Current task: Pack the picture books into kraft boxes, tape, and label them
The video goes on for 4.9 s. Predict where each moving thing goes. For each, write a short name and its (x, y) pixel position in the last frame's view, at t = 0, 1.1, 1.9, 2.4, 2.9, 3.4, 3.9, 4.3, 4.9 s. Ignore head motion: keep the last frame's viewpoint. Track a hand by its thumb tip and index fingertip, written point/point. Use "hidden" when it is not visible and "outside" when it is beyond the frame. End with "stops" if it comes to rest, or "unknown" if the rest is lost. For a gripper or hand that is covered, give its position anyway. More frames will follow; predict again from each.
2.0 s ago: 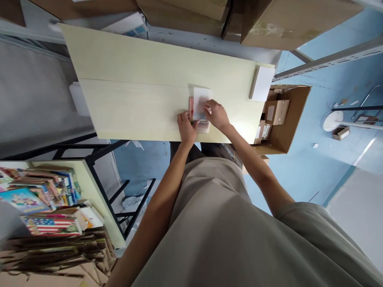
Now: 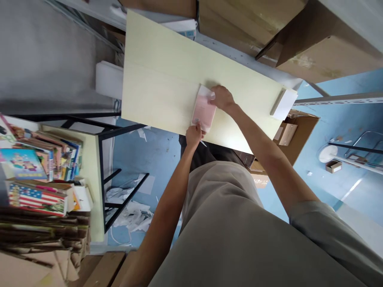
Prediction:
yellow and black utility knife: hidden outside outside (234, 107) (203, 99) (198, 91) (197, 93) (194, 107) (192, 135)
left hand: (199, 122)/(204, 134) (230, 75)/(236, 65) (252, 25)/(275, 4) (193, 111)/(198, 95) (186, 108)/(194, 90) (187, 107)/(196, 90) (189, 106)/(197, 89) (192, 110)/(197, 90) (193, 108)/(195, 92)
right hand: (206, 101)/(208, 92) (263, 55)/(269, 38) outside (232, 111)/(237, 105) (201, 104)/(206, 99) (198, 97)/(201, 93) (192, 100)/(199, 95) (191, 114)/(195, 109) (194, 144)/(193, 138)

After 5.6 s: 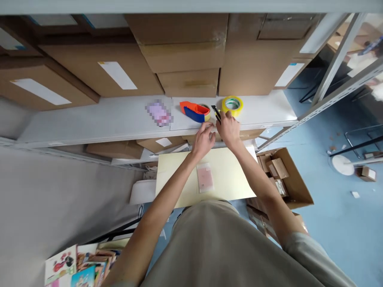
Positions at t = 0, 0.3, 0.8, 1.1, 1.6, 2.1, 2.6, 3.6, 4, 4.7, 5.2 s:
pink book wrapped in white foam sheet: (205, 178) (205, 178) (205, 178) (206, 176) (216, 174) (204, 164) (191, 161) (192, 168) (185, 170) (156, 170) (167, 168)
yellow and black utility knife: (217, 114) (212, 105) (216, 116) stops
left hand: (213, 134)/(217, 126) (209, 129)/(213, 121) (201, 188)/(199, 180) (207, 190)/(204, 178) (201, 183)/(196, 175) (192, 164)/(200, 167) (189, 164)/(186, 173) (185, 173)/(188, 174) (177, 173)/(179, 177) (154, 180)/(154, 175) (162, 170)/(163, 171)
right hand: (220, 121)/(220, 116) (213, 109)/(213, 111) (214, 171)/(215, 169) (210, 177)/(211, 180) (219, 175)/(221, 176) (208, 167)/(214, 169) (199, 163)/(203, 157) (198, 162)/(199, 173) (190, 165)/(195, 173) (154, 170)/(159, 173) (166, 166)/(171, 166)

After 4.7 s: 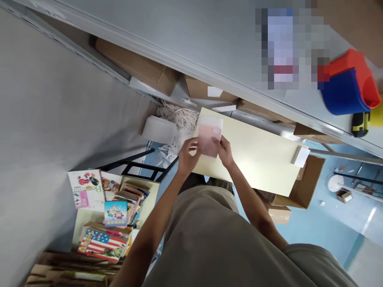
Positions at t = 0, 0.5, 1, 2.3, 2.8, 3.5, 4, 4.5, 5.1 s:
small kraft cardboard box: outside outside outside outside outside (122, 264) (199, 206) (234, 178) (248, 160)
left hand: (204, 147)/(200, 138) (201, 129)/(201, 131) (194, 142)/(196, 136) outside outside outside (171, 276)/(168, 248) (225, 201)/(216, 184) (234, 169)/(234, 158)
right hand: (212, 138)/(210, 141) (212, 129)/(213, 130) (220, 140)/(221, 137) outside outside outside/(168, 258) (234, 252)/(233, 229) (273, 200)/(269, 192) (276, 187)/(273, 176)

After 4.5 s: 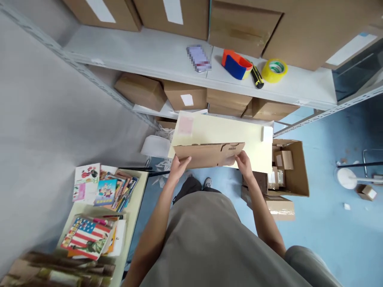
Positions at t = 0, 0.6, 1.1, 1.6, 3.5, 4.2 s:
small kraft cardboard box: (209, 155) (215, 132) (215, 127) (221, 132) (223, 135) (223, 137)
left hand: (191, 157)/(186, 150) (199, 137)/(200, 132) (193, 129)/(197, 127) (201, 130)/(201, 134) (213, 134)/(211, 135) (212, 134)/(209, 138)
right hand: (234, 154)/(235, 154) (232, 141)/(232, 139) (235, 132)/(230, 133) (240, 132)/(236, 130) (235, 133)/(234, 134) (235, 141)/(234, 140)

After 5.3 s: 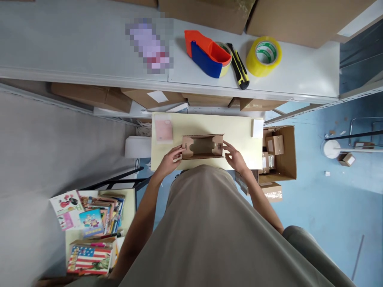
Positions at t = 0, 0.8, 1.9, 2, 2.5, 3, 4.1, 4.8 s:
small kraft cardboard box: (202, 147) (200, 142) (201, 143) (202, 142) (202, 143) (201, 142) (202, 138) (202, 138)
orange and blue tape dispenser: (208, 55) (208, 55) (208, 55) (208, 55) (208, 55) (208, 55) (208, 55) (196, 85)
left hand: (185, 158)/(186, 150) (186, 156)/(185, 150) (187, 147)/(183, 140) (186, 145)/(182, 140) (187, 143)/(183, 132) (182, 142)/(183, 133) (183, 98)/(188, 87) (180, 127)/(180, 122)
right hand: (225, 154)/(219, 146) (215, 154)/(213, 151) (216, 144)/(213, 141) (216, 141)/(214, 139) (213, 140)/(213, 141) (211, 139)/(212, 140) (211, 85)/(213, 73) (191, 100)/(200, 96)

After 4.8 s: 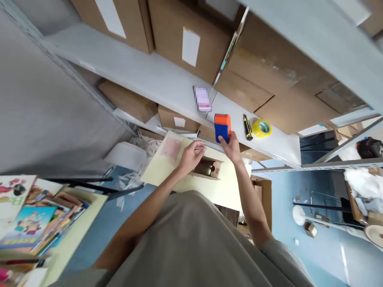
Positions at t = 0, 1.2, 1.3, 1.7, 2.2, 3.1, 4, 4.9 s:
orange and blue tape dispenser: (223, 128) (187, 165) (188, 166) (192, 169) (196, 163) (194, 163) (193, 161) (194, 159)
left hand: (205, 148)/(205, 145) (175, 156)/(178, 158) (175, 157)/(178, 160) (177, 161)/(178, 165) (184, 160)/(182, 165) (186, 168)/(185, 158) (197, 173)/(201, 158) (194, 170)/(196, 163)
right hand: (217, 134)/(221, 134) (188, 174)/(193, 166) (188, 174)/(194, 168) (191, 169)/(204, 173) (193, 163)/(207, 168) (192, 163)/(204, 168) (190, 160)/(203, 165) (189, 158)/(204, 162)

